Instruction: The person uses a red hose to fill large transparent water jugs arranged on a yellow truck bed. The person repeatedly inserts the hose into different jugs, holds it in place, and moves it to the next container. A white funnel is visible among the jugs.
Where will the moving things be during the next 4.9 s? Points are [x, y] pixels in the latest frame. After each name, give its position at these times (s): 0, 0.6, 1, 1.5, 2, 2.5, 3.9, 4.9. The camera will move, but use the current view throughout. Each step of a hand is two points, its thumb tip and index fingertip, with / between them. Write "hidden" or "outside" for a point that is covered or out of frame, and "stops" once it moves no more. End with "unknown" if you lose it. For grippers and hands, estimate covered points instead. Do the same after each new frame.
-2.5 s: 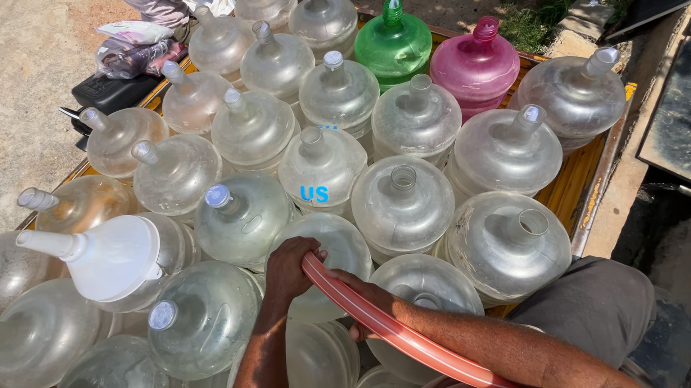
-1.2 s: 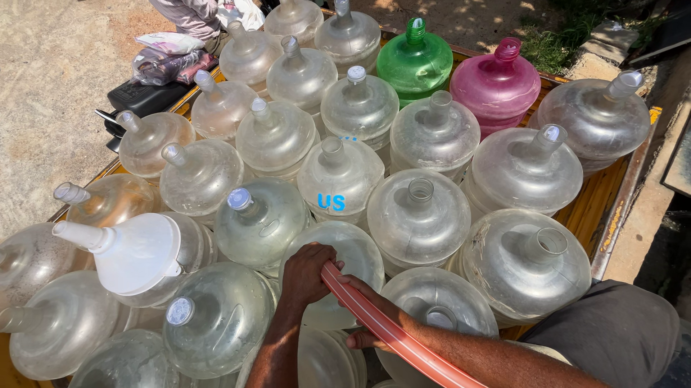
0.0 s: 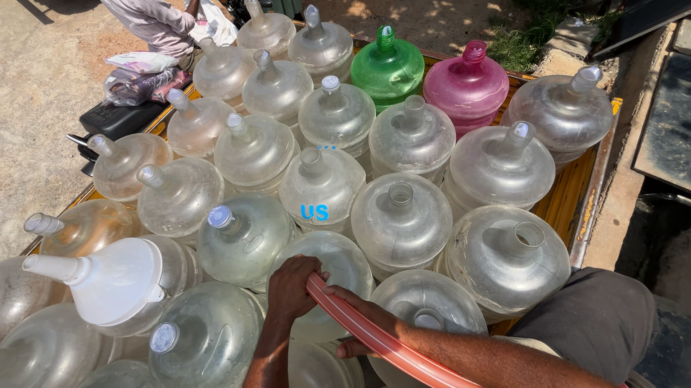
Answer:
red hose with white stripes: [380, 341] [372, 331] [363, 325] [364, 328] [364, 328] [379, 336] [377, 333] [385, 345]
right hand: [339, 357]/[326, 290] [339, 355]/[327, 288] [340, 355]/[326, 290] [354, 344]/[337, 289] [360, 370]/[337, 298] [369, 376]/[338, 293] [361, 376]/[333, 292] [358, 379]/[328, 293]

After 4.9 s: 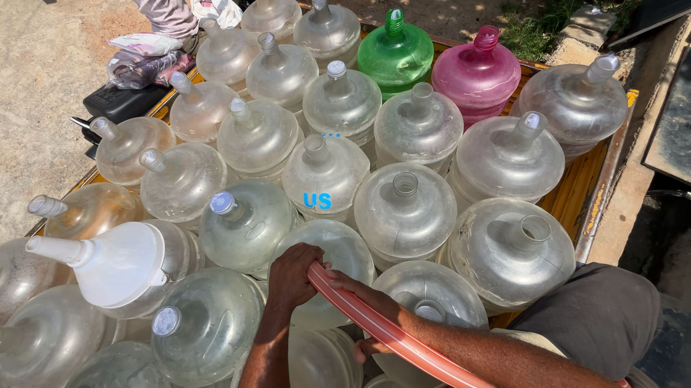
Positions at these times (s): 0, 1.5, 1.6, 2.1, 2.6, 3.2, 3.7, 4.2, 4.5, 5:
red hose with white stripes: [389, 332] [399, 315] [398, 312] [404, 313] [408, 306] [397, 325] [397, 332] [395, 327] [386, 326] [382, 324]
left hand: [330, 264]/[320, 257] [305, 284]/[303, 265] [305, 283]/[303, 263] [304, 278]/[305, 265] [314, 276]/[316, 251] [314, 278]/[316, 253] stops
right hand: [361, 365]/[333, 279] [362, 334]/[335, 271] [364, 329]/[338, 268] [353, 343]/[340, 268] [350, 288]/[335, 253] [353, 348]/[332, 268] stops

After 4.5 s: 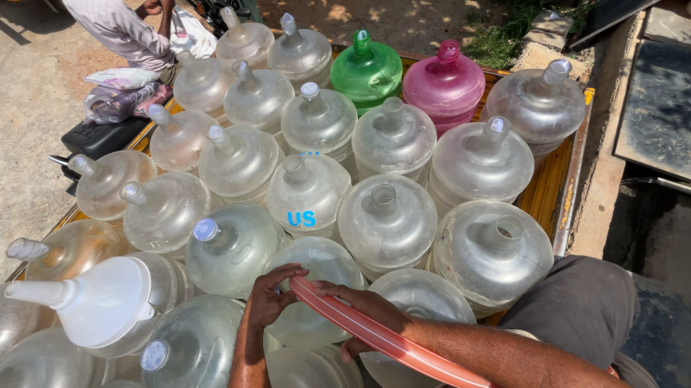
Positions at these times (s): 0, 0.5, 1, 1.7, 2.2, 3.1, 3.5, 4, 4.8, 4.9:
red hose with white stripes: [378, 336] [374, 334] [373, 334] [375, 336] [366, 324] stops
right hand: [343, 366]/[321, 286] [346, 363]/[321, 287] [347, 361]/[325, 288] [348, 365]/[322, 288] [334, 293]/[323, 296] [334, 331]/[316, 281] [335, 321]/[317, 278] [333, 304]/[316, 283] [350, 357]/[329, 281] [351, 359]/[325, 284]

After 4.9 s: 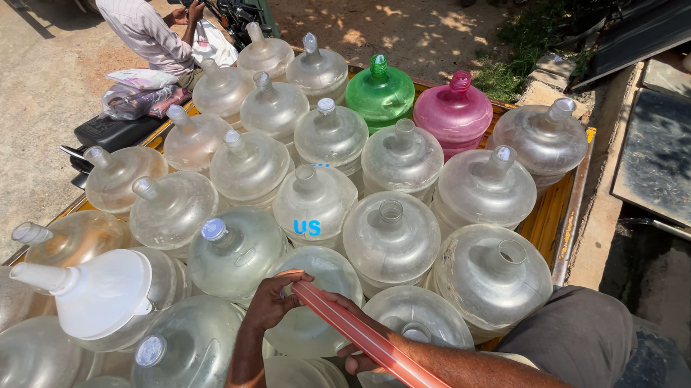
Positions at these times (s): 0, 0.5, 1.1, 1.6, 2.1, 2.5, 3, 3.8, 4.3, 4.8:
red hose with white stripes: [365, 338] [362, 336] [361, 337] [360, 337] [363, 338] [363, 338] [368, 343] [396, 360] [397, 359] [374, 349]
left hand: [306, 301]/[308, 278] [307, 302]/[309, 278] [307, 304]/[309, 280] [307, 304]/[309, 281] [308, 304]/[310, 280] [307, 304]/[309, 280] [305, 302]/[307, 280] [300, 300]/[301, 279] [298, 298]/[299, 276] [279, 309]/[275, 284]
right hand: [353, 368]/[328, 292] [343, 369]/[328, 294] [344, 358]/[327, 299] [346, 370]/[328, 296] [347, 368]/[328, 297] [346, 357]/[327, 298] [342, 369]/[324, 296] [535, 210]/[476, 187] [580, 292]/[507, 189] outside/[337, 360]

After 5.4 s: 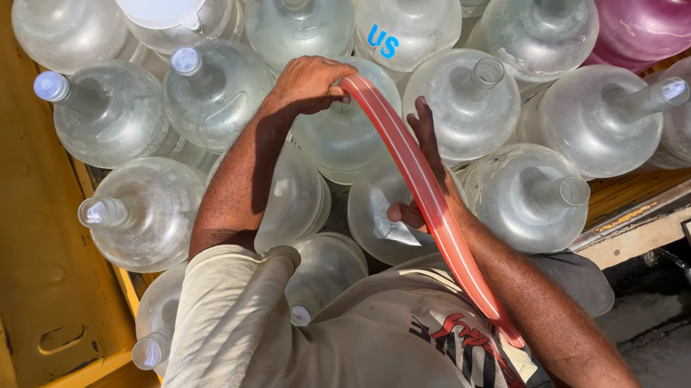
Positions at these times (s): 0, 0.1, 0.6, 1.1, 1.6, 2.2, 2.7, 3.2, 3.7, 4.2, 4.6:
red hose with white stripes: [432, 203] [419, 207] [443, 206] [432, 212] [435, 216] [422, 212] [401, 196] [404, 193] [404, 193] [418, 202] [423, 195]
left hand: [351, 103]/[353, 78] [350, 93]/[365, 72] [344, 91]/[339, 49] [249, 148]/[232, 81] [352, 103]/[349, 42] [376, 96]/[374, 85] [389, 96]/[372, 91] [384, 81]/[368, 79] [384, 83]/[369, 81] [384, 82]/[369, 80] [380, 78]/[365, 69]
right hand: [380, 224]/[398, 131] [382, 218]/[399, 119] [408, 227]/[412, 119] [383, 234]/[401, 129] [398, 235]/[409, 132] [407, 241]/[404, 143] [381, 239]/[404, 140] [380, 235]/[409, 129] [385, 237]/[405, 133] [400, 236]/[412, 121] [396, 212]/[391, 107]

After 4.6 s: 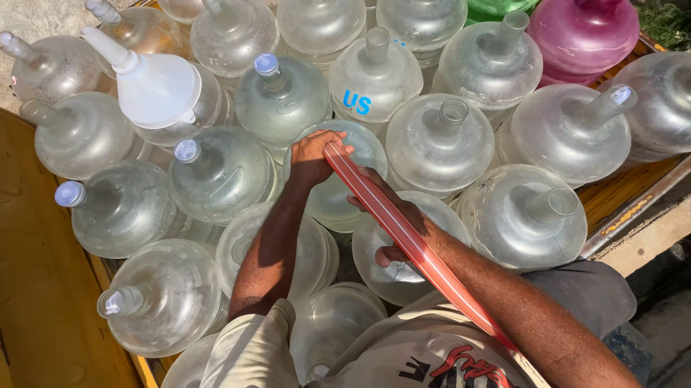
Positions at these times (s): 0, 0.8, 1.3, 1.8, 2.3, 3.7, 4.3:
red hose with white stripes: [410, 242] [447, 208] [452, 204] [433, 229] [412, 242] [441, 219] [441, 215]
left hand: [352, 150]/[338, 145] [333, 165]/[332, 140] [328, 151]/[327, 128] [343, 159]/[352, 137] [355, 153]/[346, 142] [320, 149]/[328, 135] [325, 148]/[332, 131]
right hand: [385, 262]/[362, 172] [378, 146]/[370, 147] [382, 137]/[370, 148] [411, 244]/[388, 152] [393, 272]/[376, 166] [397, 179]/[389, 143] [393, 174]/[387, 143]

